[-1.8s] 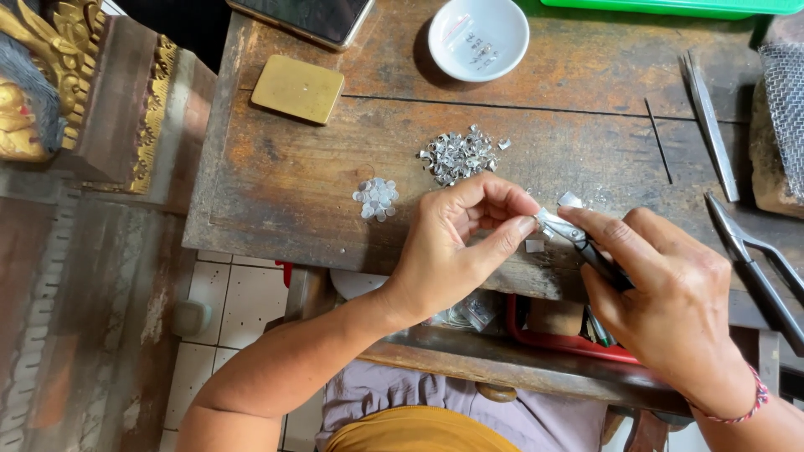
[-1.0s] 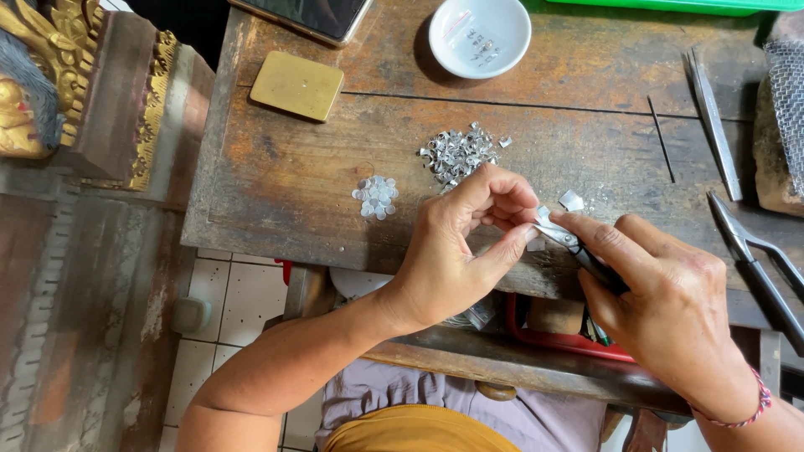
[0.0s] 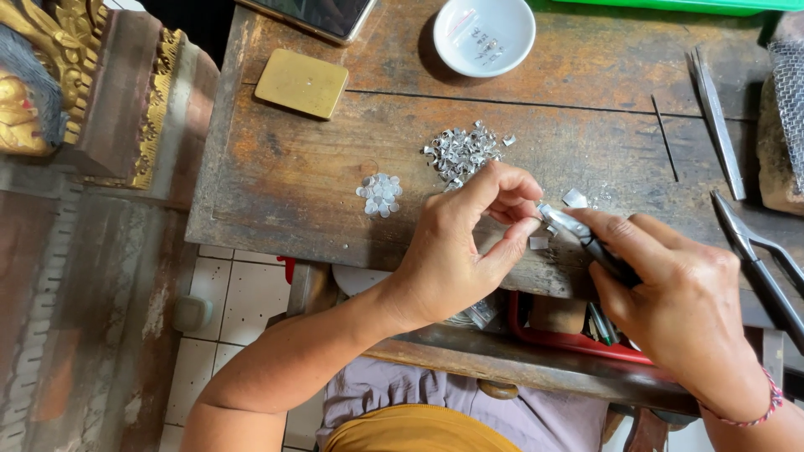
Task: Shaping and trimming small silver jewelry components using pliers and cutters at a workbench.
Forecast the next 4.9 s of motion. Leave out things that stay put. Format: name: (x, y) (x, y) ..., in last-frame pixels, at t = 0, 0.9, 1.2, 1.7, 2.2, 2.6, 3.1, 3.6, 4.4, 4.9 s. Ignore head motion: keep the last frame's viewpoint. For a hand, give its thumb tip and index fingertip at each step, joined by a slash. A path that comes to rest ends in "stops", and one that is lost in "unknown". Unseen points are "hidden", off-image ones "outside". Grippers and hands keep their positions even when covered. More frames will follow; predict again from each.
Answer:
small black-handled metal snips: (597, 250) (612, 237) (609, 237) (608, 238) (605, 240) (591, 247) (588, 251) stops
small silver disc: (540, 217) (538, 215) (536, 209) (528, 199) (526, 199) (535, 212) (535, 218) stops
left hand: (527, 223)/(533, 201) (527, 215)/(540, 213) (528, 209)/(535, 208) (519, 204)/(534, 187) (523, 213)/(525, 184) (532, 219)/(530, 198) (534, 226)/(532, 209) (536, 227)/(535, 212) (533, 226)/(533, 213) (527, 224)/(531, 214)
right hand: (602, 260)/(574, 212) (611, 246)/(588, 196) (611, 243)/(588, 196) (611, 243)/(586, 197) (610, 246)/(583, 198) (584, 246)/(568, 205) (588, 253)/(563, 210) stops

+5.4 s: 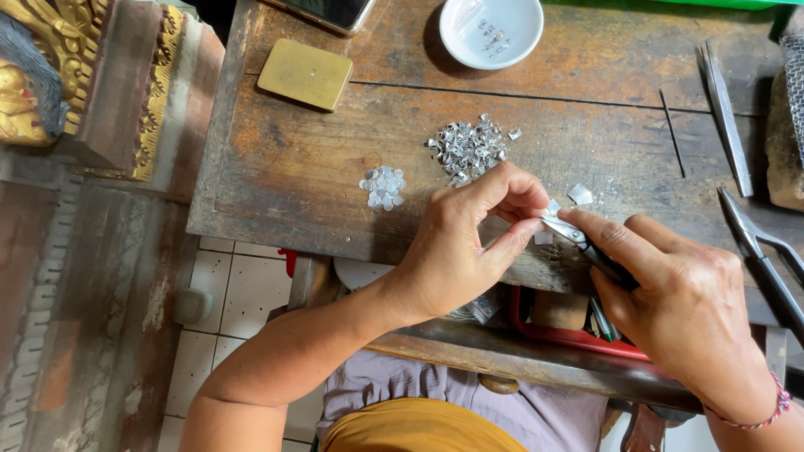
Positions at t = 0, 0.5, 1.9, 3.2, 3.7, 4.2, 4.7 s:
small black-handled metal snips: (597, 255) (599, 256) (617, 230) (614, 232) (614, 233) (599, 245) (595, 247)
small silver disc: (543, 218) (545, 217) (546, 204) (544, 205) (536, 201) (544, 210) (542, 215)
left hand: (533, 220)/(538, 211) (536, 222)/(539, 213) (540, 210)/(546, 201) (540, 212)/(544, 203) (532, 213)/(536, 180) (542, 217)/(532, 179) (543, 225)/(533, 185)
right hand: (599, 259)/(569, 211) (605, 263)/(571, 212) (625, 242)/(597, 191) (622, 240)/(593, 191) (620, 236)/(593, 192) (589, 238)/(577, 198) (588, 240)/(569, 203)

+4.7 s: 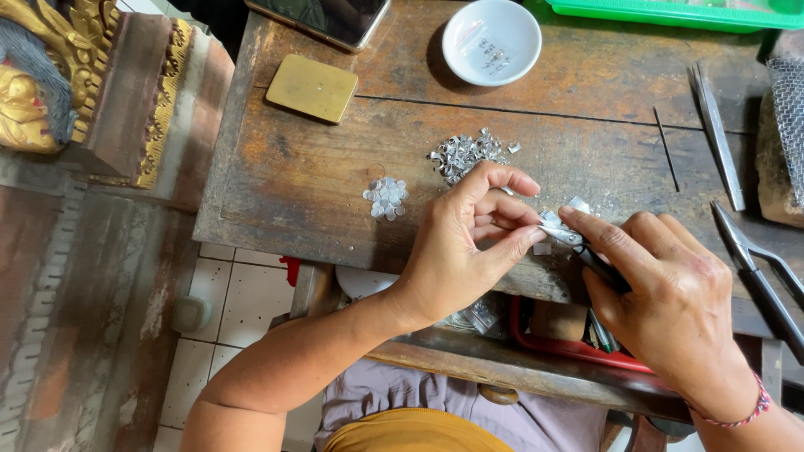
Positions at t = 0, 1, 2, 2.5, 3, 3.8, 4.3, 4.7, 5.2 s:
small black-handled metal snips: (592, 256) (593, 261) (594, 262) (596, 265) (625, 238) (659, 207) (660, 205) (653, 208) (653, 208)
small silver disc: (540, 225) (541, 228) (541, 229) (541, 227) (540, 221) (526, 218) (509, 232) stops
left hand: (542, 234)/(532, 196) (540, 236)/(531, 204) (536, 235)/(527, 208) (536, 233)/(530, 210) (541, 229)/(513, 196) (530, 225)/(537, 214) (526, 209)/(535, 171) (587, 451)/(574, 418) (581, 436)/(562, 433)
right hand: (586, 250)/(567, 213) (599, 263)/(567, 215) (602, 265)/(568, 214) (600, 269)/(569, 218) (628, 246)/(603, 194) (634, 206)/(657, 154) (654, 205)/(651, 159) (658, 199)/(639, 172) (625, 201)/(619, 183)

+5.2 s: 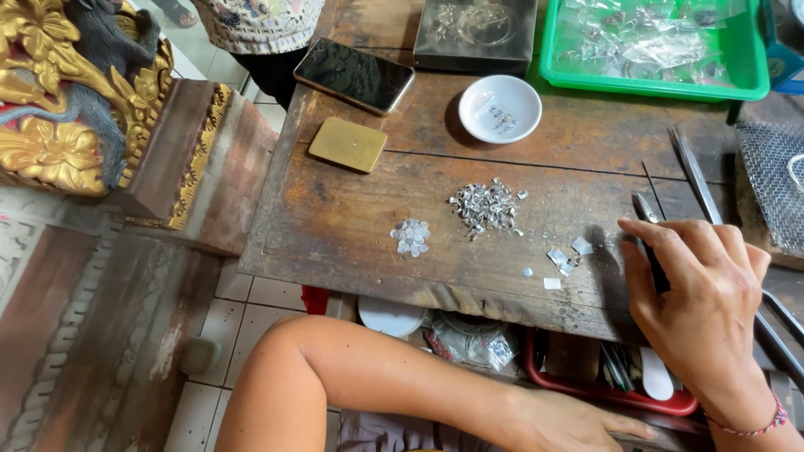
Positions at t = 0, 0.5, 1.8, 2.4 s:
left hand: outside outside (586, 451)/outside outside
right hand: (630, 242)/(624, 226) (689, 225)/(680, 216) (770, 336)/(763, 310) (774, 340)/(769, 316)

